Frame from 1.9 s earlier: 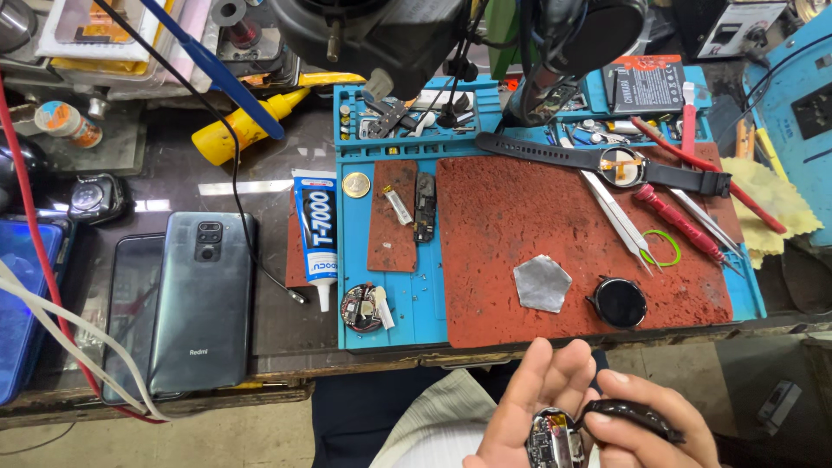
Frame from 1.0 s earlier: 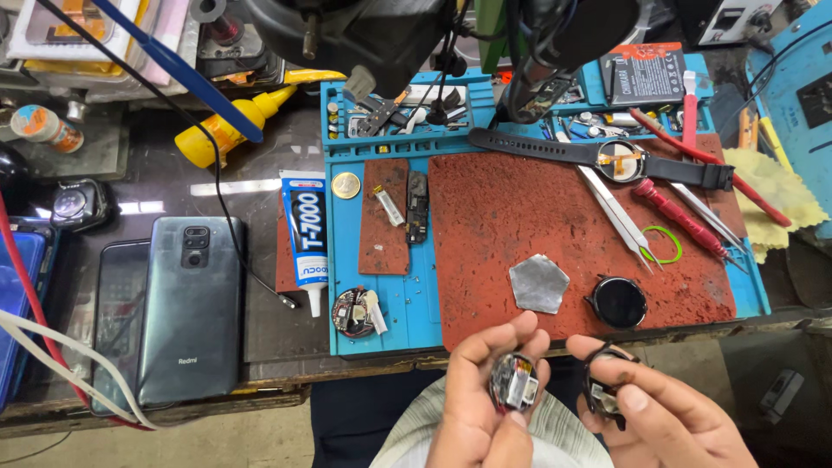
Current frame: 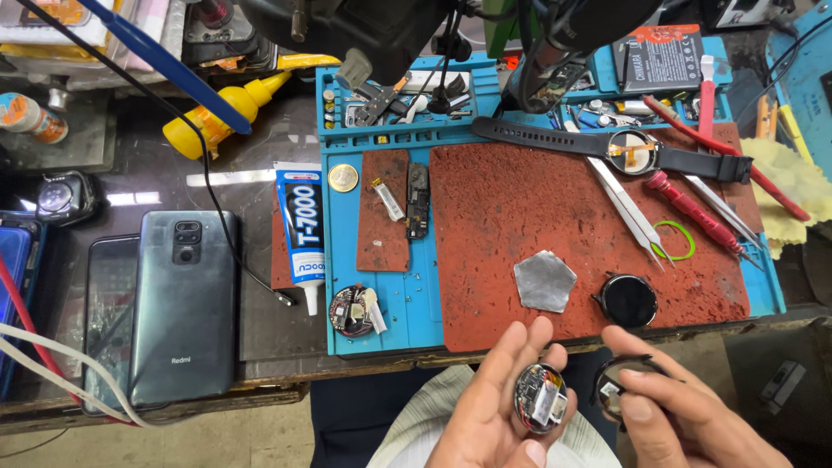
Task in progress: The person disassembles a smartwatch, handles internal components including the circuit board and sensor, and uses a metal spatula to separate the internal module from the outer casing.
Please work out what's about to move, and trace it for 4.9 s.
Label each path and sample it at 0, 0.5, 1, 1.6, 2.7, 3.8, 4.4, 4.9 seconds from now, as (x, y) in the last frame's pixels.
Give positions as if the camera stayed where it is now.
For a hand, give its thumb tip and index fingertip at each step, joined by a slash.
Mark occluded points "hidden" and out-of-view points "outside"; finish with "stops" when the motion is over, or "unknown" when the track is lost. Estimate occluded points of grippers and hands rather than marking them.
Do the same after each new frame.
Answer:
round smartwatch circuit board module with battery: (541, 398) (527, 397) (484, 378) (496, 354) (504, 373) (490, 365) (496, 370) (495, 372)
black round smartwatch casing with display: (629, 389) (573, 315) (532, 290) (527, 292) (513, 314) stops
left hand: (540, 424)/(513, 332) (528, 426)/(502, 332) (487, 406)/(458, 324) (505, 393)/(470, 311) (500, 379)/(484, 319) (489, 370)/(471, 322) (483, 362)/(476, 330) (479, 357)/(478, 332)
right hand: (631, 392)/(620, 373) (565, 335)/(563, 312) (530, 324)/(525, 296) (541, 322)/(543, 298) (514, 352)/(519, 330) (502, 353)/(505, 330) stops

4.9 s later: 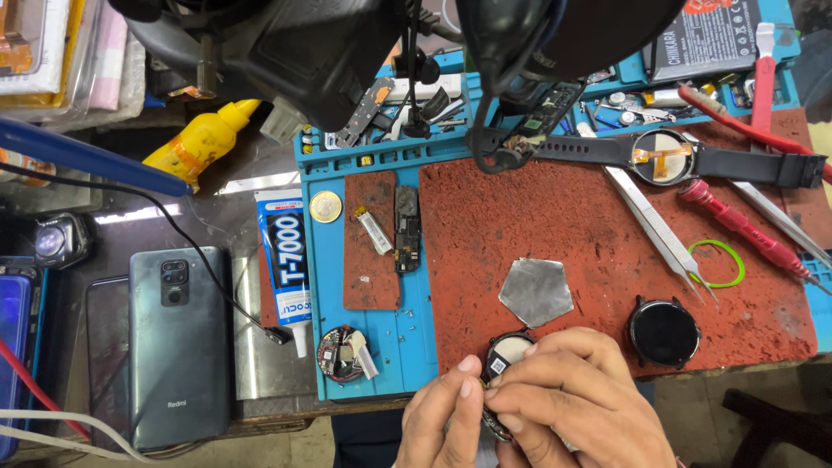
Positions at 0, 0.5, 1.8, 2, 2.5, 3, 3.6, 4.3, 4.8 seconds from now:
round smartwatch circuit board module with battery: (495, 425) (501, 424) (508, 413) (510, 414) (511, 419) (514, 374) (519, 377) (518, 374) (541, 393)
black round smartwatch casing with display: (512, 359) (512, 359) (517, 356) (519, 355) (517, 356) (514, 349) (520, 352) (516, 359) (553, 404)
left hand: (480, 402)/(474, 382) (484, 401)/(473, 379) (495, 392)/(483, 376) (495, 397)/(482, 378) (492, 398)/(481, 382) (514, 390)/(464, 365) (534, 396)/(476, 334) (528, 397)/(461, 354) (586, 457)/(502, 447)
right hand: (494, 419)/(499, 395) (506, 432)/(501, 396) (486, 408)/(502, 390) (483, 407)/(503, 390) (491, 406)/(507, 395) (514, 387)/(529, 345) (532, 414)/(536, 351) (525, 413)/(530, 342) (596, 398)/(565, 349)

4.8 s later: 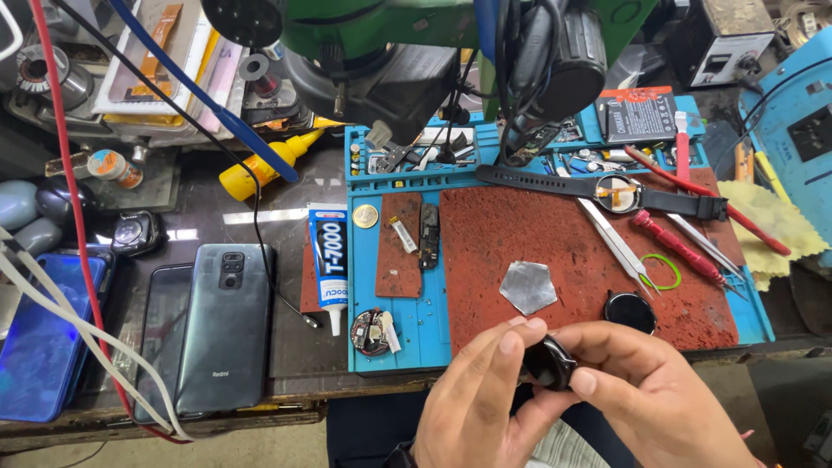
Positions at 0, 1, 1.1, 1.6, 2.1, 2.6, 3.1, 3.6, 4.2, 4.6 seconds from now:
round smartwatch circuit board module with battery: (539, 356) (578, 387) (578, 385) (547, 355) (538, 336) (533, 335) (538, 333) (535, 333) stops
black round smartwatch casing with display: (547, 363) (555, 400) (553, 399) (535, 361) (523, 335) (513, 329) (511, 327) (506, 323) (501, 318) (487, 317)
left hand: (573, 390)/(516, 333) (578, 433)/(549, 377) (579, 433)/(550, 368) (552, 402)/(534, 308) (537, 378)/(535, 292) (523, 366)/(532, 300) (512, 360)/(525, 301) (512, 367)/(532, 295) (530, 375)/(527, 289) (563, 408)/(550, 351)
right hand: (581, 374)/(555, 342) (605, 408)/(578, 363) (607, 398)/(579, 363) (573, 369)/(564, 326) (555, 357)/(555, 324) (530, 372)/(545, 303) (534, 370)/(543, 300) (545, 369)/(547, 313) (577, 347)/(582, 299) (636, 273)/(646, 246)

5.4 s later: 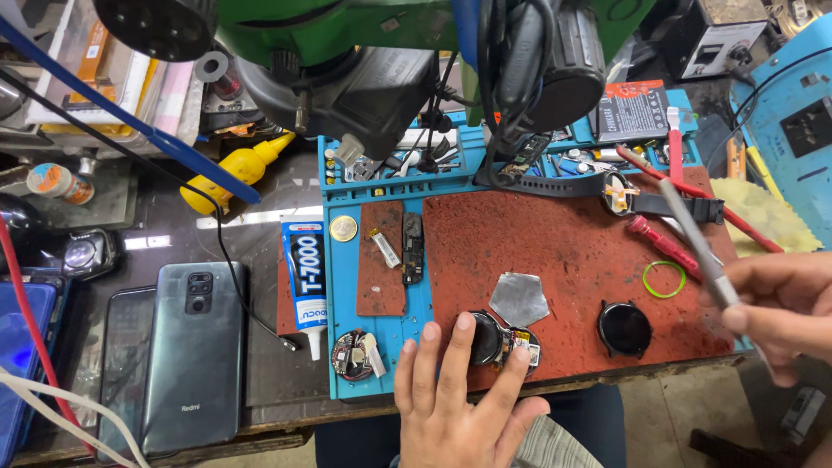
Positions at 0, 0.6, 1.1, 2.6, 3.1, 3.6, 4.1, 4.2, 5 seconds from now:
long metal tweezers: (709, 260) (589, 239) (577, 247) (576, 248) (576, 247) (596, 233) stops
left hand: (544, 411)/(523, 354) (538, 393)/(527, 356) (538, 392)/(527, 359) (536, 392)/(527, 358) (536, 392)/(527, 357) (532, 391)/(530, 364) (518, 410)/(502, 403) (515, 409)/(501, 403) (505, 405)/(505, 401)
right hand: (729, 313)/(717, 290) (564, 270)/(563, 259) (559, 277)/(558, 266) (557, 278)/(559, 265) (558, 276)/(559, 264) (578, 258)/(576, 247) (584, 262)/(584, 246) stops

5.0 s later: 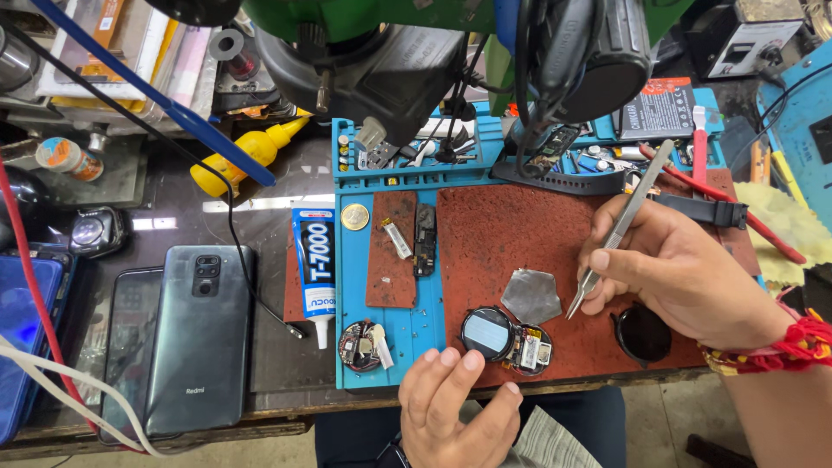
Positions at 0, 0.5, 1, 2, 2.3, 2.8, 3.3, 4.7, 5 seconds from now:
long metal tweezers: (620, 230) (620, 232) (768, 245) hidden hidden hidden (574, 355) (675, 305) (680, 299)
left hand: (512, 396)/(513, 392) (511, 391)/(517, 386) (518, 385)/(525, 377) (505, 390)/(510, 394) (504, 394)/(509, 393) (525, 391)/(534, 369) (527, 382)/(537, 353) stops
right hand: (602, 258)/(601, 243) (602, 260)/(600, 244) (705, 294)/(696, 292) (623, 455)/(602, 424) (621, 461)/(605, 433) (650, 432)/(643, 389) (552, 361)/(551, 327) (603, 318)/(602, 302) (604, 308)/(604, 309)

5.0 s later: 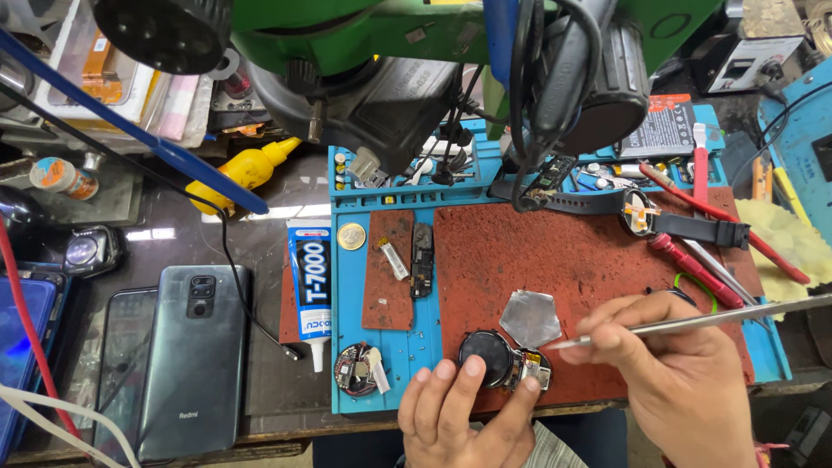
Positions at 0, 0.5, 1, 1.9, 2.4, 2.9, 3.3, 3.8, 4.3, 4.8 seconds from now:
long metal tweezers: (682, 324) (664, 319) (662, 319) (662, 314) (659, 312) (661, 311) (663, 310) (702, 350) (810, 336) outside
right hand: (605, 331)/(604, 332) (579, 332)/(582, 332) (580, 330)/(581, 331) (578, 324)/(581, 333) (576, 323)/(581, 335) (577, 323)/(581, 335) (577, 320)/(582, 335) (615, 336)/(617, 337) (738, 337)/(734, 321) outside/(831, 372)

